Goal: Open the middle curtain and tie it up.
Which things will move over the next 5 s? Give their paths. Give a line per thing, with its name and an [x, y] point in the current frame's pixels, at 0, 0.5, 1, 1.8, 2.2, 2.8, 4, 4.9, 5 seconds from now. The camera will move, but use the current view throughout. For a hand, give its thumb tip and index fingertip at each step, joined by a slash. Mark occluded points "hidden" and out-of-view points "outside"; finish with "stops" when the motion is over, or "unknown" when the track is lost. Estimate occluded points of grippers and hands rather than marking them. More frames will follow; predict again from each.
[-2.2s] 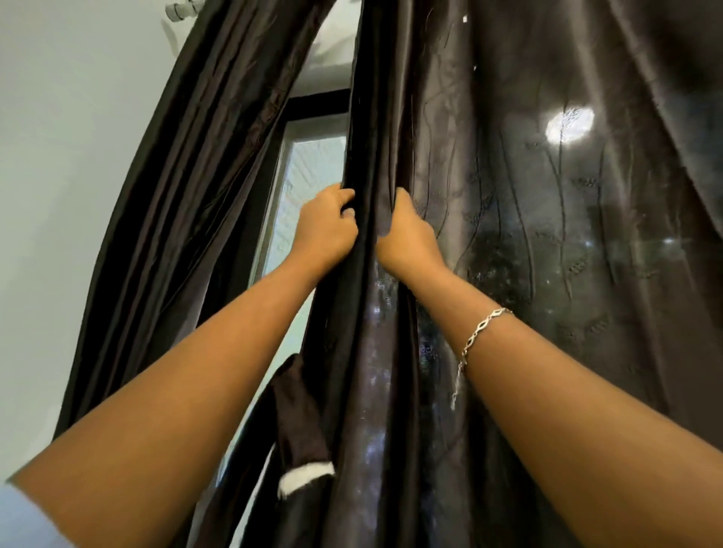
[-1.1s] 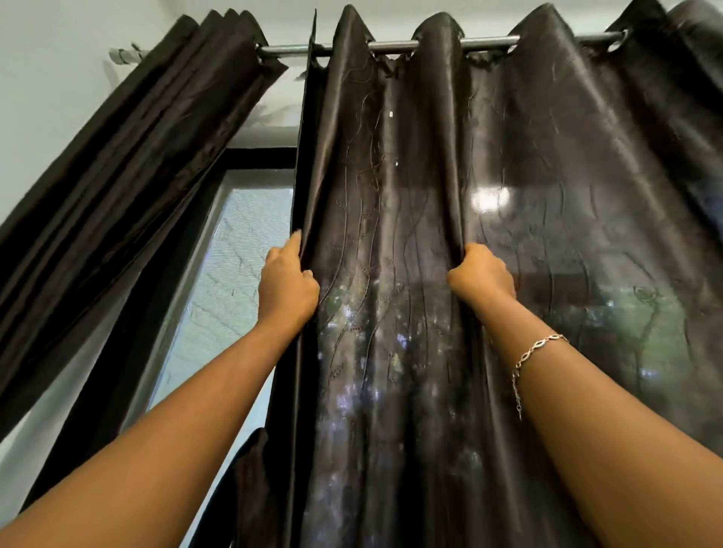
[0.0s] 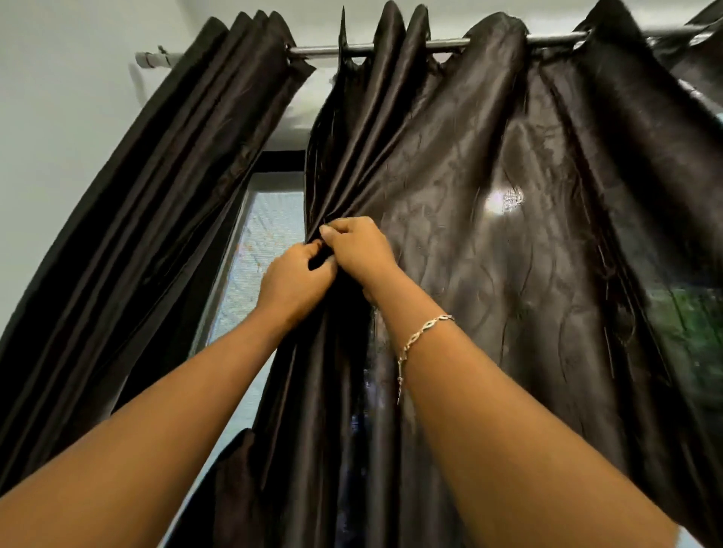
dark brown eyelet curtain: [463, 294] [545, 294] [531, 308] [394, 295] [408, 321] [437, 336] [373, 263] [429, 378] [429, 397]
left hand: [354, 248]/[341, 246] [394, 274]/[386, 266] [391, 285]/[413, 259] [322, 261]/[327, 271] [349, 276]/[355, 268] [354, 298]/[379, 263] [385, 276]/[387, 271] [435, 306]/[443, 303] [426, 329]/[439, 319]
right hand: [324, 230]/[323, 252] [459, 223]/[461, 220] [566, 274]/[576, 268] [319, 241]/[316, 252] [330, 219]/[346, 248] [472, 268]/[469, 265] [368, 227]/[372, 228] [431, 243]/[429, 241] [429, 253]/[428, 247]

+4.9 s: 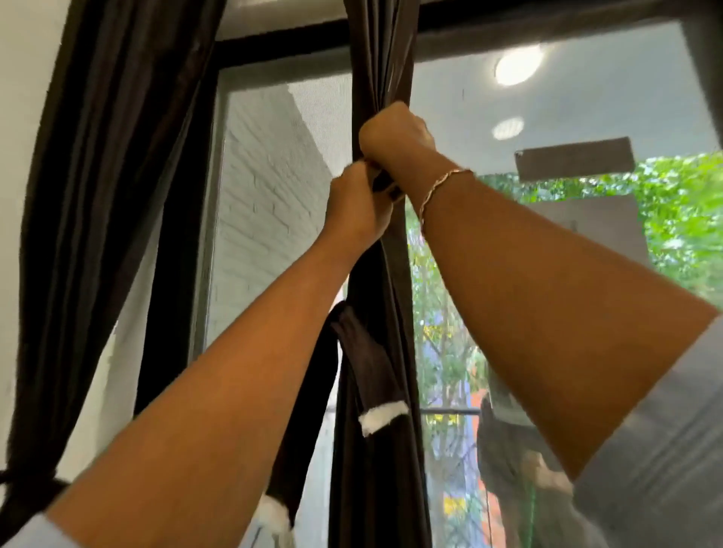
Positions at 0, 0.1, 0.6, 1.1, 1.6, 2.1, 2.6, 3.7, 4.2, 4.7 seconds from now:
dark brown eyelet curtain: [382, 249] [382, 264] [393, 301] [394, 322] [374, 335] [395, 338] [404, 343] [414, 379] [403, 375] [392, 371]
brown tie-back strap with white ends: [350, 345] [350, 345] [350, 345] [352, 361] [306, 352] [258, 337] [269, 353] [298, 347] stops
left hand: [377, 184]/[389, 181] [370, 205]/[386, 197] [325, 333]/[336, 302] [373, 397]/[366, 361] [333, 341]/[308, 334] [302, 320]/[282, 324] [314, 331]/[310, 326] [297, 325]/[301, 329] unknown
right hand: [376, 122]/[380, 121] [375, 133]/[379, 128] [390, 265]/[397, 259] [395, 276]/[398, 258] [370, 283]/[427, 212] [336, 336]/[378, 286] [343, 393]/[344, 307] [373, 360]/[393, 291] unknown

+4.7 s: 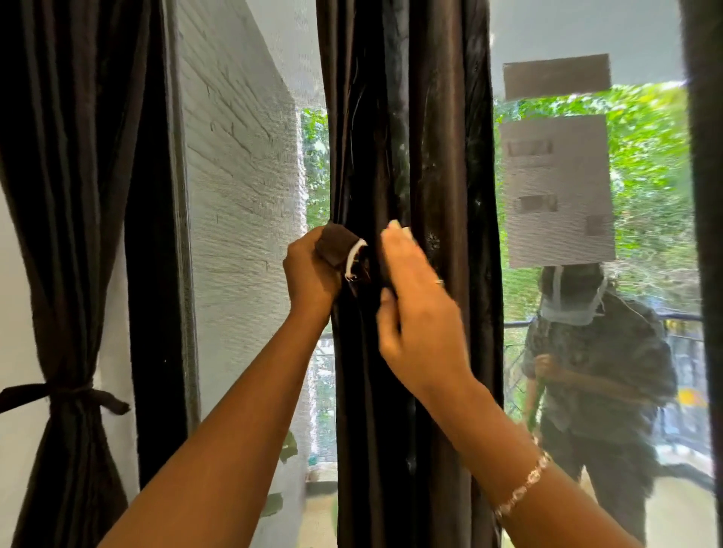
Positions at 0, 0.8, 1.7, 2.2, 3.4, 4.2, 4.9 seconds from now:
dark brown eyelet curtain: [412, 271] [435, 245] [433, 239] [421, 238] [380, 232] [364, 239] [379, 238]
brown tie-back strap with white ends: [340, 249] [377, 234] [384, 229] [382, 234] [351, 231] [406, 238] [394, 236]
left hand: [338, 239]/[340, 243] [375, 229]/[391, 238] [400, 223]/[414, 224] [396, 226]/[403, 231] [378, 217]/[366, 211] [355, 241]/[353, 249] [364, 253]/[376, 204]
right hand: [395, 292]/[391, 223] [387, 298]/[393, 229] [451, 289]/[444, 217] [406, 267]/[410, 221] [376, 278]/[378, 227] [431, 244]/[429, 263] [372, 196]/[377, 216]

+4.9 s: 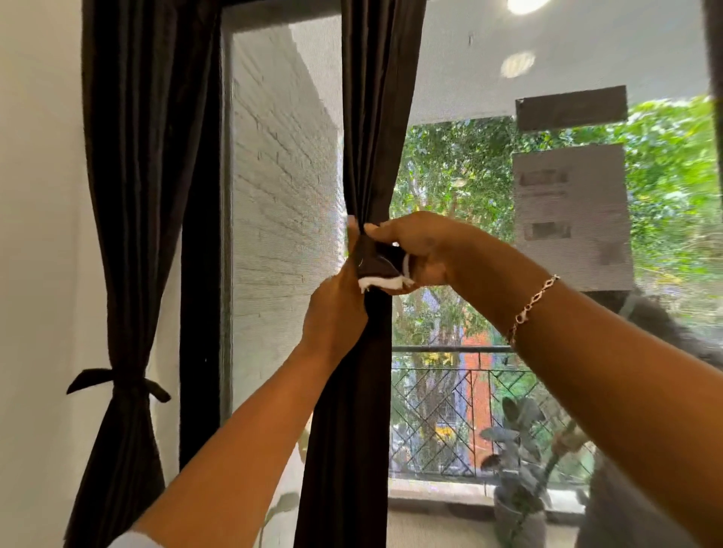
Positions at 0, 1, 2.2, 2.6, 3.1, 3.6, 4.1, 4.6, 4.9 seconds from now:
dark brown eyelet curtain: [368, 266] [402, 263] [395, 247] [369, 257] [370, 270] [398, 261] [411, 282] [413, 398] [421, 350]
brown tie-back strap with white ends: [381, 264] [387, 258] [401, 224] [376, 246] [370, 270] [396, 249] [406, 244] [409, 250] [409, 250]
left hand: [357, 277]/[369, 237] [382, 262]/[385, 249] [389, 246]/[385, 203] [361, 260]/[352, 249] [368, 253]/[368, 247] [379, 245]/[388, 233] [386, 279]/[381, 278] [399, 426]/[398, 420] [430, 423]/[418, 409]
right hand: [361, 232]/[364, 248] [385, 237]/[403, 264] [386, 203]/[402, 221] [425, 208]/[420, 192] [396, 248]/[372, 282] [409, 249]/[412, 280] [447, 262]/[434, 282] [389, 392]/[401, 394] [399, 369]/[407, 357]

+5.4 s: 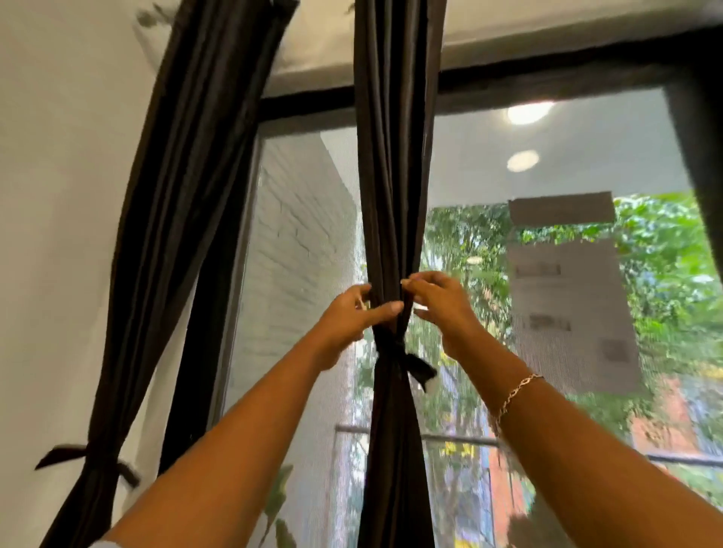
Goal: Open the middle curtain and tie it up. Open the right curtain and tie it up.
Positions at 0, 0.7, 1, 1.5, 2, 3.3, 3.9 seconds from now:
dark brown eyelet curtain: [391, 294] [399, 212] [443, 209] [465, 228] [443, 296] [523, 117] [523, 117]
left hand: [402, 302]/[386, 287] [432, 255]/[394, 200] [444, 245]/[437, 196] [466, 253]/[459, 218] [443, 306]/[442, 291] outside unknown
right hand: [404, 281]/[406, 280] [361, 187]/[415, 140] [437, 183]/[435, 167] [448, 199]/[443, 185] [437, 272]/[424, 243] outside unknown

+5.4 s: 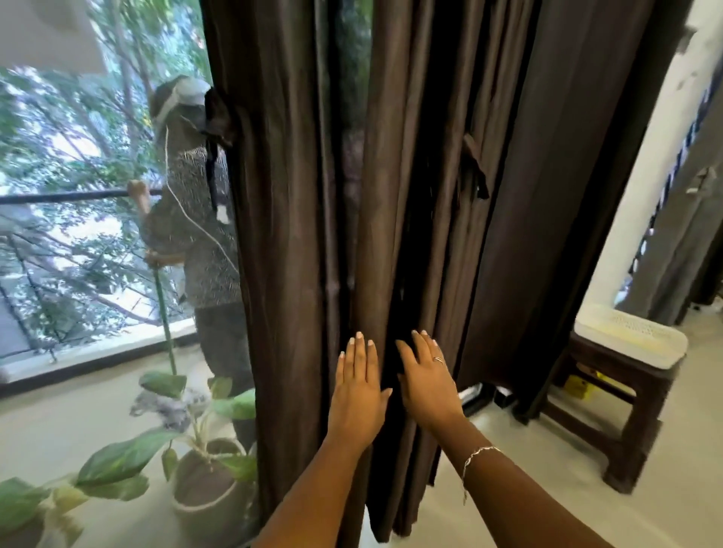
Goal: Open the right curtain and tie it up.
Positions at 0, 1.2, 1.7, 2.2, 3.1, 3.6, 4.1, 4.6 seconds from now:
dark brown eyelet curtain: [333, 260] outside outside outside outside outside outside outside
left hand: [391, 410]/[367, 354] outside outside outside outside outside outside outside
right hand: [405, 379]/[403, 340] outside outside outside outside outside outside outside

